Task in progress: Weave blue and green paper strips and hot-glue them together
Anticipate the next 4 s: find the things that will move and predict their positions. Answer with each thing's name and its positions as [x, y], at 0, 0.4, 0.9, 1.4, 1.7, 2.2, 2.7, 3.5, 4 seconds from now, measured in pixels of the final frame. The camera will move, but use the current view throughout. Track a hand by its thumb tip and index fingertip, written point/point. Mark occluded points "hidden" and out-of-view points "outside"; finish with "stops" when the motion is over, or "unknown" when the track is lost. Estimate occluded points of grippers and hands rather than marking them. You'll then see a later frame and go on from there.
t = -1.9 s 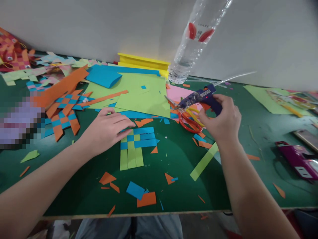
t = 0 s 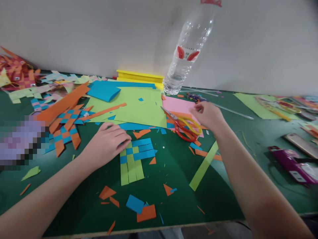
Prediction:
scissors with red and yellow handles: [183, 125] [179, 122] [183, 121] [178, 123] [168, 134] [163, 140] [169, 138] [165, 139] [173, 138]
left hand: [130, 139]/[128, 142] [127, 138]/[125, 141] [126, 133]/[125, 137] [124, 136]/[122, 138] [125, 143]/[125, 141] [129, 149]/[128, 148] [128, 147]/[126, 149] stops
right hand: [189, 110]/[193, 109] [180, 128]/[185, 125] [185, 128]/[189, 120] [181, 120]/[181, 123] [168, 128]/[174, 132] [162, 134]/[171, 138] [169, 133]/[175, 136] [165, 134]/[172, 136] [172, 133]/[178, 136]

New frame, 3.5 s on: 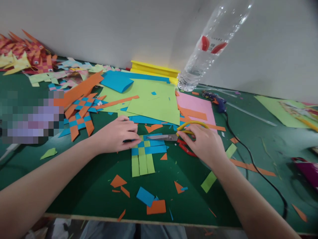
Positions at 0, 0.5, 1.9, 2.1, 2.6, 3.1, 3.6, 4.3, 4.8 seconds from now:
scissors with red and yellow handles: [178, 137] [186, 136] [179, 145] [183, 143] [191, 141] [176, 146] [180, 153] [187, 147] [182, 149]
left hand: [141, 140]/[136, 142] [140, 140]/[135, 143] [140, 148]/[139, 142] stops
right hand: [179, 132]/[185, 134] [186, 131]/[192, 135] [179, 140]/[187, 142] [181, 139]/[190, 141] [189, 135]/[196, 138] [174, 141]/[184, 144] [177, 147]/[187, 148] [184, 141]/[193, 145] [178, 144]/[189, 145]

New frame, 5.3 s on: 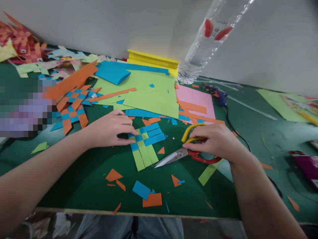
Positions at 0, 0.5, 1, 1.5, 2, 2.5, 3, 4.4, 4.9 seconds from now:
scissors with red and yellow handles: [186, 151] [191, 159] [199, 155] [181, 142] [185, 147] [181, 144] [186, 151] [198, 132] [197, 131]
left hand: [136, 141]/[136, 136] [136, 140]/[136, 136] [136, 141]/[136, 137] [136, 140]/[136, 136] [136, 140]/[136, 137] [136, 140]/[136, 136] [136, 141]/[136, 137] [134, 136]/[133, 129] [135, 146]/[134, 128]
right hand: [182, 144]/[194, 145] [185, 153]/[198, 154] [190, 148]/[202, 150] [177, 136]/[190, 140] [179, 141]/[196, 144] [177, 137]/[191, 142] [179, 145]/[196, 147] [196, 125]/[208, 133] [198, 120]/[200, 121]

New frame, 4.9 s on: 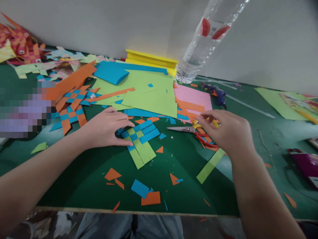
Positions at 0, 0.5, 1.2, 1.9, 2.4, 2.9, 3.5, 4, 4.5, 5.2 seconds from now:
right hand: [196, 119]/[198, 120] [152, 165]/[152, 157] [163, 150]/[162, 157] [165, 165]/[166, 168] [161, 154]/[163, 156] [140, 169]/[137, 160] [148, 167]/[149, 172] [140, 162]/[141, 161] [143, 158]/[147, 165] [150, 161]/[150, 168]

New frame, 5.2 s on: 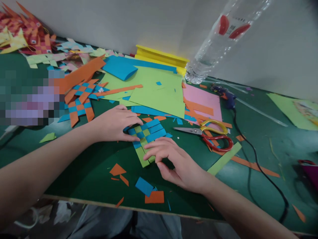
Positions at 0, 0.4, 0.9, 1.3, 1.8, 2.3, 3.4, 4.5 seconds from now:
right hand: [157, 160]/[157, 167] [163, 151]/[161, 156] [153, 154]/[154, 159] [193, 126]/[191, 130] [166, 151]/[158, 154] [165, 157]/[159, 160] [151, 150]/[150, 151] [163, 149]/[163, 156]

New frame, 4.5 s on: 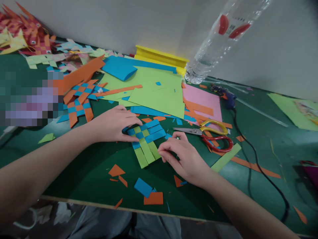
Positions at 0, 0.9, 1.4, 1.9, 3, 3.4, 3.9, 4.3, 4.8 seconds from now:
blue and green woven paper strips: [146, 139] [145, 138] [146, 138] [146, 138] [144, 139] [148, 128] [160, 127] [161, 135] [159, 140]
left hand: [140, 140]/[140, 127] [139, 140]/[140, 127] [140, 138]/[141, 125] [140, 142]/[138, 126] [143, 134]/[145, 119] [140, 122]/[141, 108] [147, 125]/[146, 115] [154, 134]/[148, 131] [155, 138]/[146, 141]
right hand: [162, 150]/[162, 157] [167, 158]/[173, 167] [177, 134]/[181, 141] [176, 134]/[171, 128] [191, 122]/[183, 119] [169, 127]/[174, 116] [172, 128]/[172, 127] [171, 128]/[171, 128] [165, 131]/[167, 132]

